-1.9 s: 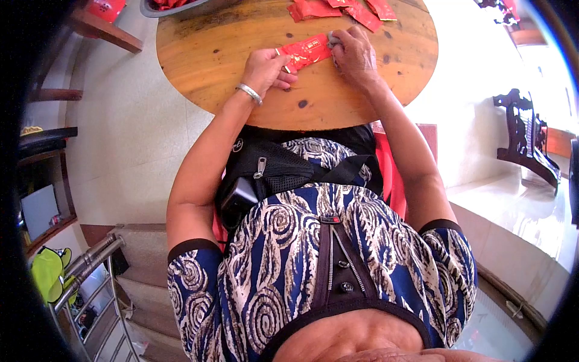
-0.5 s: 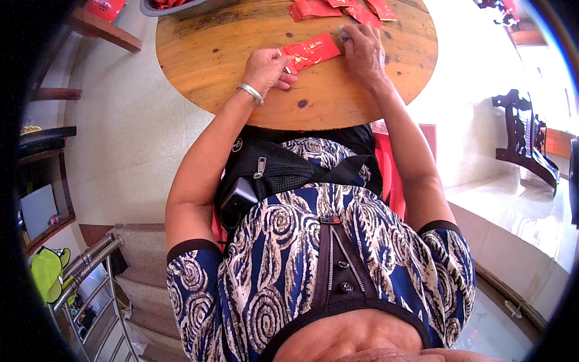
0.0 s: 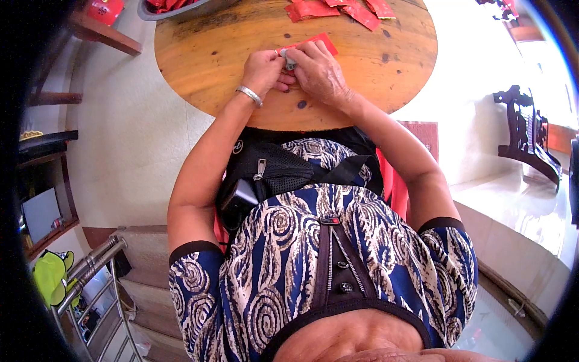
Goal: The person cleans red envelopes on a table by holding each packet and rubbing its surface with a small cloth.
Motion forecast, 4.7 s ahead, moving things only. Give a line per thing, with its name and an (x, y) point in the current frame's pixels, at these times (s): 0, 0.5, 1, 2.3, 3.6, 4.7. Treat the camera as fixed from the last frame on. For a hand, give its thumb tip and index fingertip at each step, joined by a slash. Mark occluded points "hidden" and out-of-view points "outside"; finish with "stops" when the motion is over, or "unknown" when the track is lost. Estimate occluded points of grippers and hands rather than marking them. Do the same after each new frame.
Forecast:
small gray cloth: (289, 60) (309, 56) (320, 36) (345, 28) (336, 33) (314, 39)
right hand: (298, 66)/(289, 54) (316, 59)/(311, 51) (327, 42)/(321, 31) (349, 33)/(346, 22) (340, 40)/(337, 30) (323, 47)/(314, 35)

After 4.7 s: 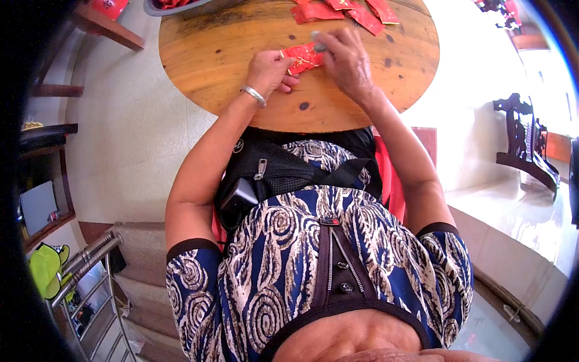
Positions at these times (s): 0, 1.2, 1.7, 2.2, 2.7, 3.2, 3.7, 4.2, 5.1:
red foil packet with gold print: (308, 55) (311, 56) (293, 62) (303, 57) (307, 52) (303, 50) (310, 62) (303, 53) (303, 61)
small gray cloth: (318, 42) (329, 35) (300, 62) (316, 61) (339, 46) (346, 41) (349, 42) (342, 50) (314, 55)
left hand: (294, 57)/(296, 65) (292, 58)/(295, 65) (291, 56)/(295, 63) (293, 56)/(296, 63) (290, 54)/(293, 59) (288, 46)/(289, 51) (298, 53)/(300, 51) (281, 49)/(280, 53) (291, 56)/(289, 59)
right hand: (327, 50)/(319, 38) (335, 43)/(330, 28) (304, 59)/(296, 47) (322, 54)/(315, 44) (342, 47)/(342, 31) (316, 60)/(309, 44) (317, 58)/(318, 48) (348, 49)/(343, 33) (319, 53)/(313, 43)

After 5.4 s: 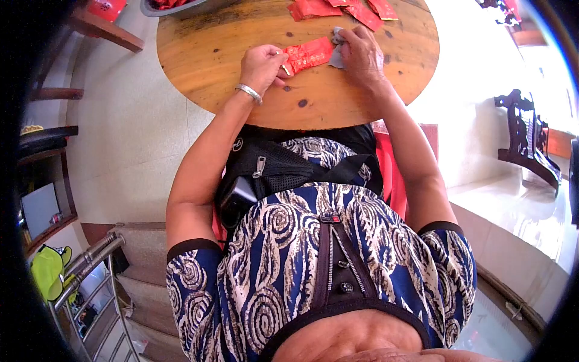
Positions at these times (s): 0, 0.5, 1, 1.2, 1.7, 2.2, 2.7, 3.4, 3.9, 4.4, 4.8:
red foil packet with gold print: (307, 55) (289, 64) (304, 56) (305, 54) (302, 51) (295, 57) (304, 53) (289, 65) (299, 55) (304, 52) (292, 59)
small gray cloth: (337, 47) (295, 64) (318, 52) (332, 49) (294, 66) (306, 63) (325, 52) (294, 63) (310, 54) (331, 49) (302, 65)
right hand: (343, 44)/(338, 33) (299, 55)/(287, 45) (322, 47)/(316, 38) (335, 45)/(331, 34) (301, 61)/(289, 46) (311, 56)/(304, 44) (331, 48)/(323, 36) (297, 58)/(286, 46) (317, 49)/(304, 36) (335, 45)/(329, 32) (307, 59)/(295, 46)

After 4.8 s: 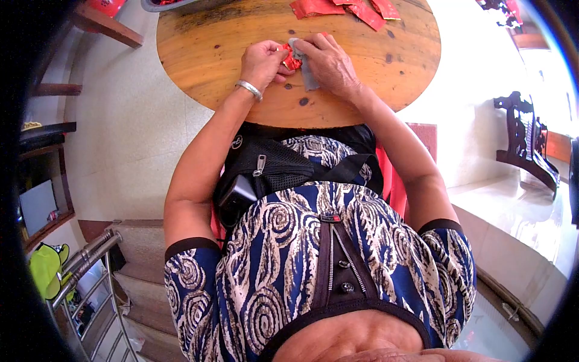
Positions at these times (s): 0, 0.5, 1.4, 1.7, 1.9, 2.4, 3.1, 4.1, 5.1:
red foil packet with gold print: (293, 57) (305, 51) (304, 51) (295, 54) (303, 44) (300, 53) (299, 47) (296, 45) (291, 58)
small gray cloth: (304, 62) (326, 51) (325, 51) (308, 63) (298, 66) (314, 55) (315, 70) (313, 70) (299, 59)
right hand: (309, 57)/(297, 44) (330, 48)/(324, 36) (328, 48)/(322, 37) (311, 56)/(302, 44) (302, 60)/(290, 48) (317, 48)/(307, 39) (317, 62)/(307, 52) (311, 64)/(310, 52) (301, 55)/(290, 40)

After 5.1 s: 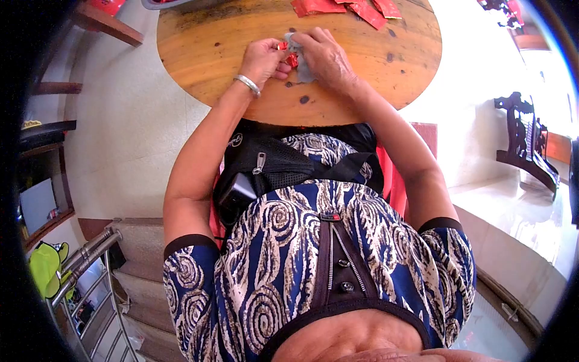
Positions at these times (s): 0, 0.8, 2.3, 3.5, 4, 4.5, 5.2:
red foil packet with gold print: (292, 56) (310, 51) (297, 59) stops
small gray cloth: (299, 57) (348, 38) (339, 43) (314, 50) (319, 56) (329, 56) (329, 57)
right hand: (302, 53)/(291, 38) (353, 34)/(351, 19) (347, 39)/(340, 25) (319, 44)/(312, 31) (324, 50)/(313, 40) (334, 50)/(323, 41) (333, 53)/(321, 43)

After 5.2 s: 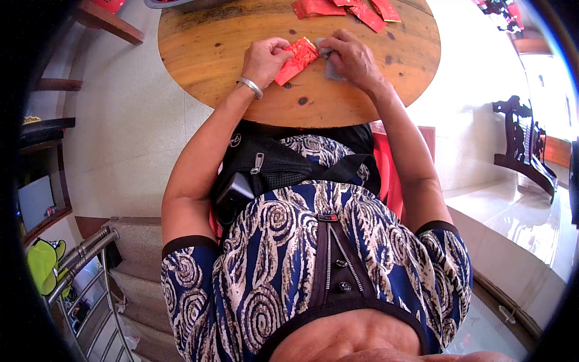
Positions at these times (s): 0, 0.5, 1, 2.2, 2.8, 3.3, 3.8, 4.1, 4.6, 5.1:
red foil packet with gold print: (296, 61) (292, 65) (295, 61) (296, 60) (293, 60) (297, 58) (297, 56) (304, 52) (298, 50) (296, 53)
small gray cloth: (328, 59) (305, 58) (318, 54) (319, 55) (315, 66) (335, 52) (368, 54) (368, 53) (341, 42) (339, 46)
left hand: (290, 54)/(287, 46) (292, 54)/(289, 48) (292, 54)/(289, 49) (291, 52)/(288, 47) (290, 53)/(287, 48) (290, 52)/(287, 47) (290, 45)/(293, 43) (286, 33)/(300, 44) (291, 49)/(291, 44) (287, 51)/(286, 45)
right hand: (332, 55)/(321, 45) (310, 53)/(296, 42) (324, 48)/(311, 39) (323, 48)/(313, 40) (320, 62)/(306, 50) (338, 49)/(329, 38) (324, 56)/(314, 36) (317, 55)/(316, 44) (330, 42)/(336, 28) (339, 39)/(336, 27)

